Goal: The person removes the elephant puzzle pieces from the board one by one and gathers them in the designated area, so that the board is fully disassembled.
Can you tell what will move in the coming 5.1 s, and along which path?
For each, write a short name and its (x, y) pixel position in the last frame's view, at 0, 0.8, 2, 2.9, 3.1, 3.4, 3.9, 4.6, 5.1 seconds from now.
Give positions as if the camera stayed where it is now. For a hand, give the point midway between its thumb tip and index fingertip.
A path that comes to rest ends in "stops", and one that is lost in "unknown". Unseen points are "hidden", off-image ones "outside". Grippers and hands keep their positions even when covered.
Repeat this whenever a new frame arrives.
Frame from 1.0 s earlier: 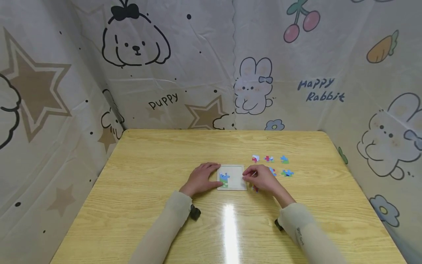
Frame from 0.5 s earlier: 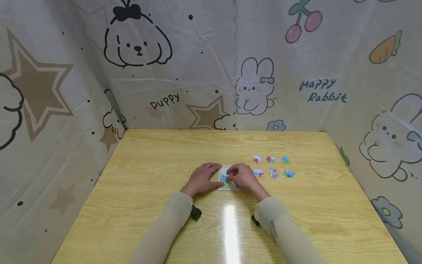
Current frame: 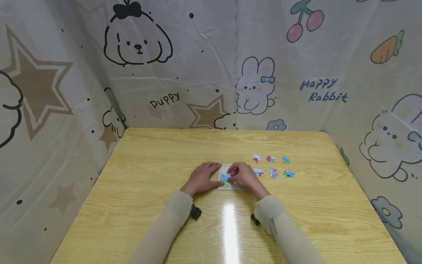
blue puzzle piece: (225, 177) (226, 177) (233, 174) (267, 177) (273, 180) (278, 184) (276, 188) stops
right hand: (227, 176) (227, 175) (236, 173) (268, 177) (273, 179) (278, 183) (277, 187) stops

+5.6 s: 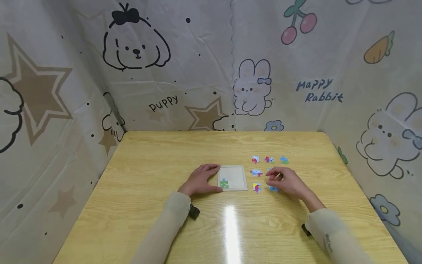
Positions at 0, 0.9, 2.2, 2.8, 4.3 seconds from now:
green puzzle piece: (224, 184) (224, 184) (224, 184) (228, 183) (268, 179)
right hand: (264, 178) (226, 182) (226, 183) (230, 182) (268, 179)

